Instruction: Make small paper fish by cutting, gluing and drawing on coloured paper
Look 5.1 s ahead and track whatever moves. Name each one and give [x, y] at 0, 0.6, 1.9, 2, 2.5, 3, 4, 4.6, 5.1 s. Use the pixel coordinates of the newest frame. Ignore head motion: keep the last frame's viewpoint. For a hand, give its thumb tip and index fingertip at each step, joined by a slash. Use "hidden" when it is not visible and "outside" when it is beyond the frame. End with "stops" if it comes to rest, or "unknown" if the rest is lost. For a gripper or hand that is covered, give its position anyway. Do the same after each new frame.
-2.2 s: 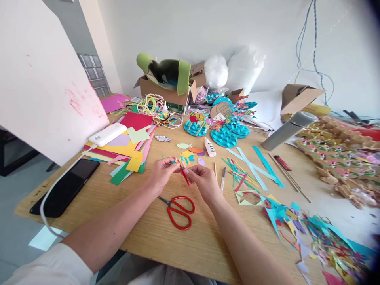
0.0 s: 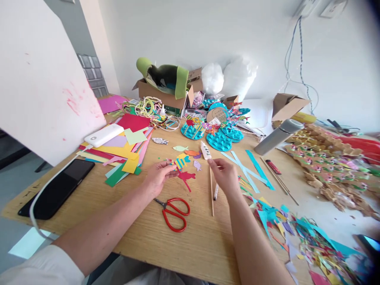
blue paper fish with yellow stripes: [181, 162] [186, 166] [179, 192] [179, 192] [178, 190] [178, 190] [182, 184] [180, 185] [178, 185]
thin red paper strip: [187, 184] hidden [199, 195] [199, 196] [215, 198] stops
white glue bottle: [205, 150] [205, 150] [205, 150] [205, 150] [205, 150] [207, 145] [197, 165] [190, 171] [188, 172]
left hand: [179, 166]/[177, 165] [183, 169]/[183, 170] [177, 186]/[178, 187] [176, 185]/[178, 185] [175, 178]/[170, 184] [175, 177]/[174, 178] [184, 203]/[177, 194] [184, 206]/[175, 197] [182, 204]/[174, 195]
right hand: [208, 160]/[208, 166] [180, 172]/[185, 180] [205, 197]/[208, 199] [206, 196]/[207, 198] [199, 172]/[198, 175] [208, 149]/[211, 145] [201, 158]/[199, 163] [184, 170]/[191, 171] [182, 172]/[189, 174]

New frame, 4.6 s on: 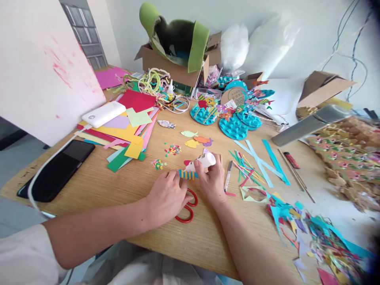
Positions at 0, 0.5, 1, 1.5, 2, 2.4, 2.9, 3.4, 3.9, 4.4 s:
left hand: [191, 197]/[181, 186] [189, 195]/[180, 184] [188, 193]/[179, 184] [188, 192]/[179, 184] [187, 192]/[179, 184] [188, 192]/[180, 184] [187, 191]/[180, 184] [184, 187]/[179, 186] stops

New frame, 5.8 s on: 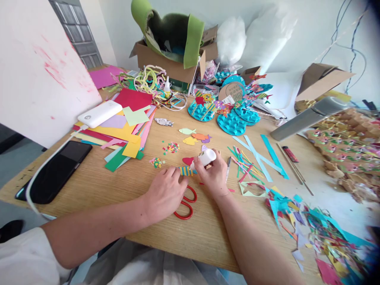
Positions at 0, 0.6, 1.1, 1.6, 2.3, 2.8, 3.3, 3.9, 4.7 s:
thin red paper strip: [202, 184] [202, 184] [202, 184] [202, 184] [202, 184] [202, 184] [215, 188] [181, 166] [204, 168]
white glue bottle: [205, 158] [206, 159] [207, 160] [210, 160] [233, 137] [225, 140] stops
left hand: [183, 187]/[182, 185] [183, 187]/[182, 184] [183, 187]/[182, 185] [184, 187]/[182, 184] [186, 184]/[182, 182] [184, 181]/[181, 180] [181, 170]/[184, 171] [185, 156]/[187, 167] [186, 167]/[183, 162]
right hand: [197, 158]/[204, 162] [198, 158]/[205, 162] [199, 158]/[206, 162] [200, 157]/[207, 161] [229, 136]/[238, 138] [224, 152]/[224, 151] [216, 185]/[215, 190] [183, 181]/[180, 184] [200, 161]/[199, 165]

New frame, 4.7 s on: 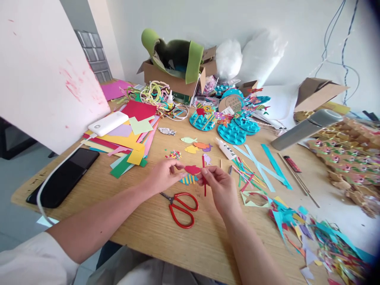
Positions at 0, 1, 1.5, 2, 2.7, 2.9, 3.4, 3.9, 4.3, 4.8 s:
blue paper fish with yellow stripes: [188, 179] [188, 179] [187, 179] [188, 175] [188, 169] stops
thin red paper strip: [204, 175] [207, 174] [201, 175] [205, 172] [194, 191] [194, 192] stops
left hand: [187, 175]/[185, 170] [180, 180]/[179, 177] [180, 180]/[179, 177] [189, 177]/[188, 167] [186, 171]/[185, 163] stops
right hand: [201, 169]/[200, 173] [204, 165]/[204, 172] [197, 168]/[196, 174] [204, 167]/[202, 172] [186, 177]/[186, 184] [185, 178]/[185, 185] [184, 178]/[185, 187] stops

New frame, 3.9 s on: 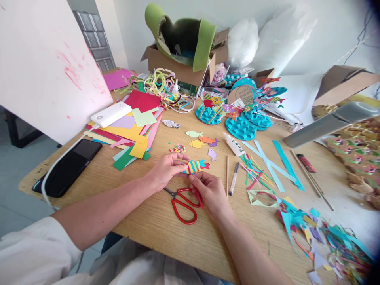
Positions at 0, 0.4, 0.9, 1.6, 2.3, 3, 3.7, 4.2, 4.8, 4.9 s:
blue paper fish with yellow stripes: [194, 166] [194, 167] [194, 167] [194, 167] [199, 169] [196, 169] [177, 147] [173, 140] [177, 147] [177, 147]
thin red paper strip: [197, 190] [197, 190] [197, 191] [194, 189] [201, 195] [203, 196] [189, 154] [191, 146] [193, 150] [194, 151]
red-handled scissors: [184, 203] [184, 203] [184, 203] [184, 203] [184, 203] [184, 203] [181, 203] [184, 200] [190, 183] [191, 182]
left hand: [192, 167]/[190, 160] [193, 167]/[189, 160] [191, 167]/[189, 161] [191, 168]/[190, 161] [195, 171]/[192, 170] [194, 175]/[191, 177] [181, 151]/[179, 153] [179, 145]/[175, 148] [181, 153]/[180, 153] [182, 154]/[182, 153]
right hand: [188, 174]/[190, 184] [187, 175]/[190, 184] [188, 175]/[190, 184] [189, 174]/[190, 182] [190, 173]/[192, 181] [189, 176]/[195, 183] [178, 199]/[186, 199] [183, 198]/[187, 202] [182, 185]/[189, 184] [184, 182]/[190, 182]

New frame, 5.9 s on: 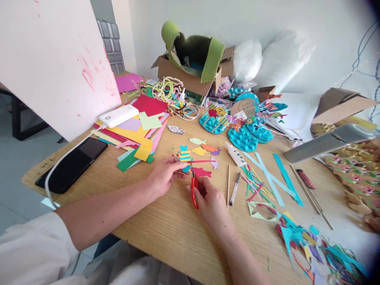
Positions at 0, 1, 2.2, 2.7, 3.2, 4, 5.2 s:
blue paper fish with yellow stripes: [185, 158] [184, 158] [184, 157] [184, 158] [184, 158] [179, 153] [174, 146]
thin red paper strip: [199, 161] [201, 160] [199, 160] [198, 160] [199, 159] [194, 163] [187, 165]
red-handled scissors: [194, 188] [194, 188] [194, 187] [194, 187] [194, 187] [195, 191] [187, 205]
left hand: [190, 165]/[188, 161] [189, 165]/[187, 164] [187, 165]/[187, 163] [188, 165]/[188, 163] [189, 165]/[188, 163] [185, 158]/[183, 157] [180, 150]/[178, 151]
right hand: [191, 186]/[193, 187] [190, 185]/[193, 187] [190, 185]/[193, 188] [190, 184]/[192, 188] [191, 184]/[193, 188] [191, 188]/[195, 192] [190, 166]/[192, 170]

